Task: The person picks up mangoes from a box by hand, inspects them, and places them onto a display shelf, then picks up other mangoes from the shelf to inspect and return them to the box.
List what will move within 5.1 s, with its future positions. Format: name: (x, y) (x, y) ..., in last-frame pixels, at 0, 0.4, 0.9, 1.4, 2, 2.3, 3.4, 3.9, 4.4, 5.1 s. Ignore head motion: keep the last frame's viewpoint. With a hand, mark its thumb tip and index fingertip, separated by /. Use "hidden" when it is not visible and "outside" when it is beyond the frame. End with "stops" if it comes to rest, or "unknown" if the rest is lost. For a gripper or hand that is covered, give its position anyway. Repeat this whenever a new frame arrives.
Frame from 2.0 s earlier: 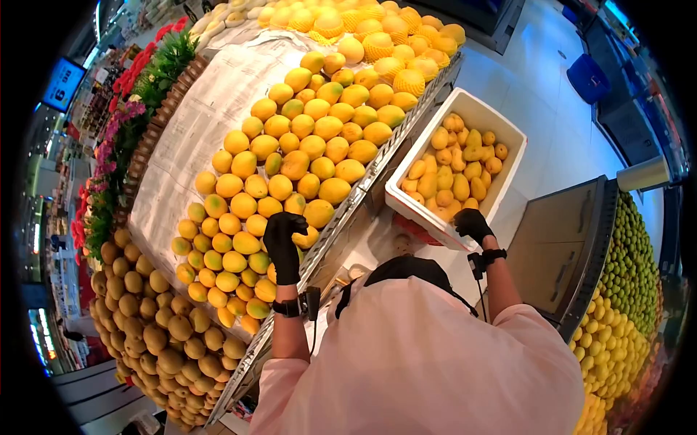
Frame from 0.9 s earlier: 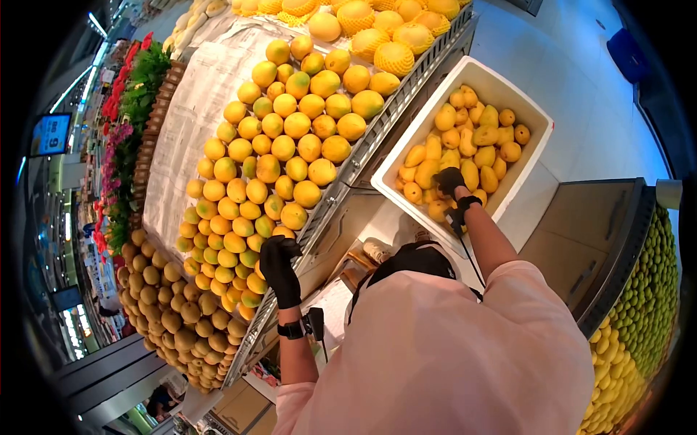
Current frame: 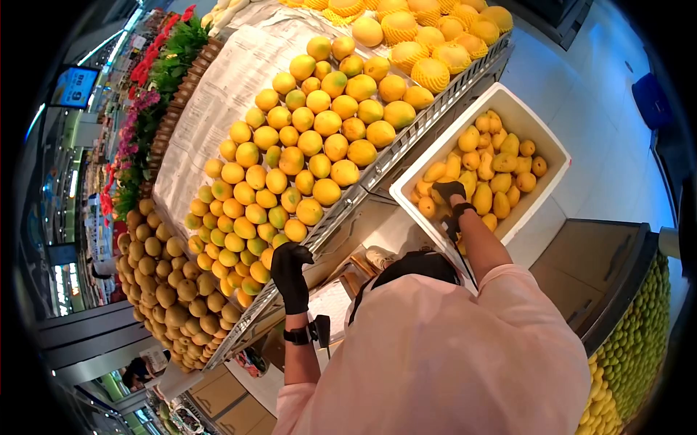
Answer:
yellow mango with dark spots: (441, 192) (452, 184) (461, 163) (402, 174) (353, 186) (326, 199) (347, 180) (306, 189) (255, 218) (166, 254)
left hand: (284, 251)/(294, 246) (286, 242)/(298, 237) (302, 222)/(317, 218) (380, 218)/(364, 198) (367, 218)/(357, 198) (345, 227)/(337, 199) (361, 200)/(322, 180) (329, 202)/(294, 182) (268, 226)/(258, 211) (178, 252)/(162, 250)
right hand: (434, 186)/(440, 188) (456, 192)/(456, 186) (475, 171)/(457, 160) (405, 196)/(401, 158) (390, 196)/(380, 174) (384, 202)/(374, 183) (351, 195)/(365, 166) (352, 217)/(344, 187) (354, 212)/(349, 193) (315, 215)/(314, 199)

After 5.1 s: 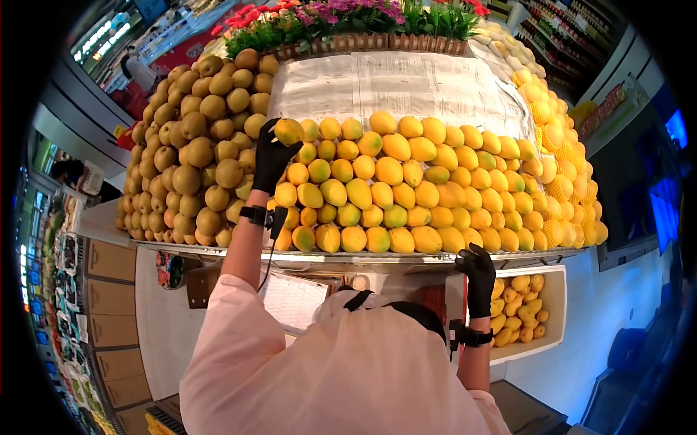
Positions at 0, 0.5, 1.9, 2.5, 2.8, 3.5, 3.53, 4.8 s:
yellow mango with dark spots: (289, 132) (278, 118) (290, 126) stops
left hand: (301, 144)/(283, 120) (288, 126)/(274, 112) (295, 133)/(288, 115) (281, 116)/(280, 112) (274, 124)/(281, 138) (349, 204)/(352, 214) (351, 206)/(353, 216) (433, 224)/(432, 248)
right hand: (468, 258)/(471, 247) (451, 257)/(455, 247) (447, 243)/(450, 235) (450, 251)/(452, 243) (450, 259)/(449, 252) (446, 269)/(447, 265) (447, 270)/(448, 265) (481, 341)/(487, 341)

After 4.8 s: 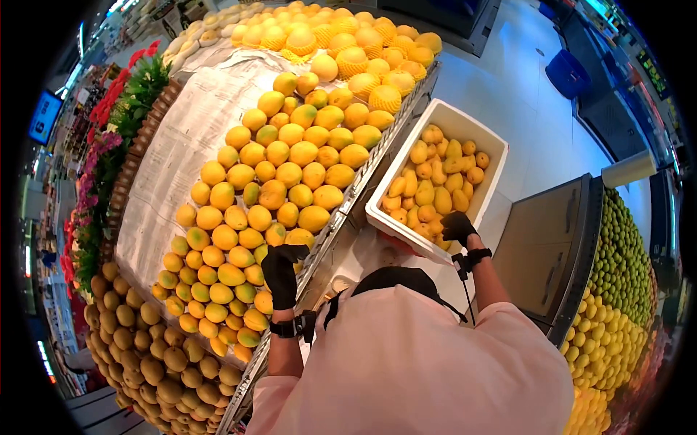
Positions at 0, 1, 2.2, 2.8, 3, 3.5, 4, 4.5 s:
greenish-yellow speckled mango: (454, 164) (454, 164) (447, 164) (424, 141) (422, 148) (392, 177) (372, 180) (398, 174)
left hand: (268, 249)/(291, 260) (287, 229)/(309, 237) (302, 253)/(323, 258) (314, 225)/(330, 240) (345, 219)/(354, 223) (406, 201)/(376, 167) (380, 199)/(371, 179) (409, 188)/(382, 165)
right hand: (441, 233)/(445, 228) (435, 195)/(435, 191) (454, 170)/(448, 155) (424, 153)/(428, 129) (431, 163)/(416, 146) (401, 190)/(392, 160) (417, 184)/(401, 161) (416, 194)/(407, 159)

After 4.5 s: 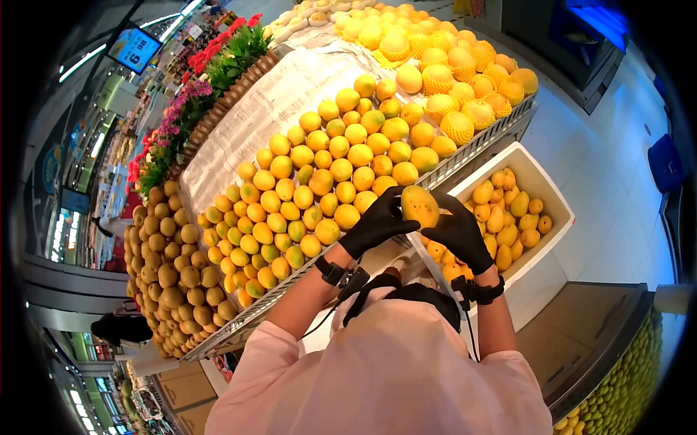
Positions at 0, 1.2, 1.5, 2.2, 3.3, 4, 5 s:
greenish-yellow speckled mango: (419, 207) (347, 54) (358, 60) (366, 65) stops
golden-yellow mango: hidden hidden hidden hidden hidden (513, 195) (508, 178)
left hand: (420, 224)/(411, 192) (357, 62)/(343, 52) (367, 68)/(355, 59) (374, 65)/(368, 64) (359, 50)/(361, 60) (380, 179)/(385, 177) (390, 228)/(395, 227)
right hand: (425, 232)/(433, 195) (467, 209)/(470, 201) (473, 210)/(475, 203) (478, 214)/(479, 206) (491, 249)/(488, 250) (487, 237)/(490, 233) (504, 180)/(507, 185)

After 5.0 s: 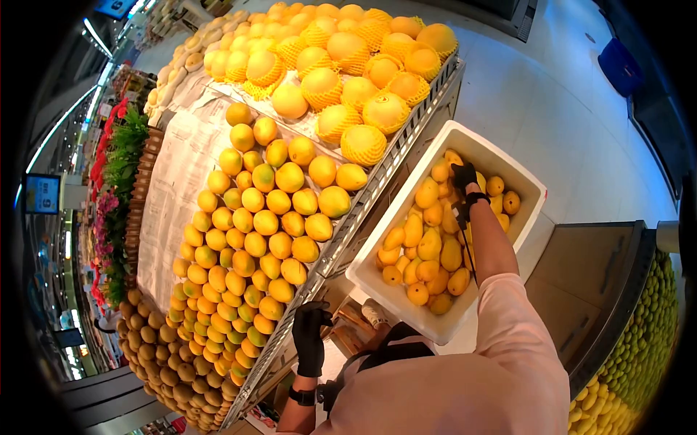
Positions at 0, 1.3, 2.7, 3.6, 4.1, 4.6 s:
golden-yellow mango: (453, 161) (459, 165) (292, 301) (262, 311) (257, 314) (248, 319)
left hand: (316, 312)/(321, 307) (325, 315)/(328, 309) (238, 338)/(248, 334) (265, 322)/(256, 302) (267, 324)/(258, 300) (263, 330)/(258, 321)
right hand: (449, 165)/(455, 168) (451, 181)/(462, 166) (295, 321)/(296, 294) (275, 320)/(267, 297) (261, 324)/(265, 294) (266, 322)/(263, 304)

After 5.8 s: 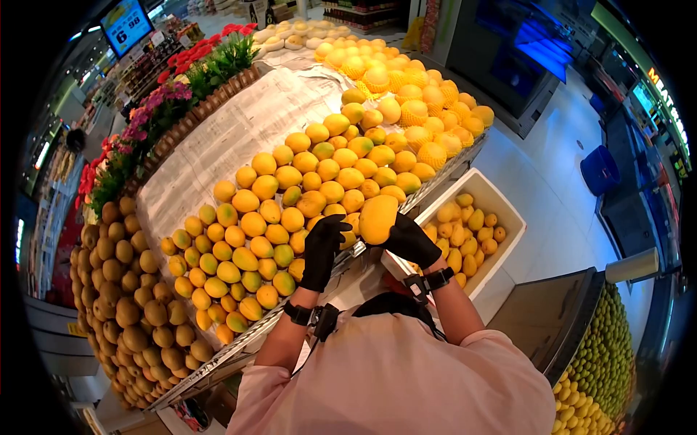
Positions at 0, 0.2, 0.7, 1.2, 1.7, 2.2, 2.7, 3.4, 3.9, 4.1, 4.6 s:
golden-yellow mango: (378, 219) (373, 221) (362, 224) (358, 225) (314, 234) (280, 252) (281, 213) (310, 107) (321, 107) (325, 105) (334, 102)
left hand: (339, 228)/(341, 219) (349, 236)/(342, 220) (373, 242)/(356, 212) (369, 240)/(350, 214) (305, 237)/(317, 234) (281, 259)/(286, 262) (284, 220)/(284, 211) (320, 115)/(308, 104) (328, 115)/(323, 109) (333, 111)/(324, 103) (345, 105)/(337, 102)
right hand: (390, 228)/(373, 212) (382, 235)/(371, 211) (365, 243)/(368, 208) (367, 244)/(365, 208) (391, 230)/(388, 223) (383, 252)/(382, 246) (400, 236)/(397, 232) (436, 204)/(431, 204) (439, 209)/(434, 209) (437, 203)/(432, 204) (434, 204)/(429, 203)

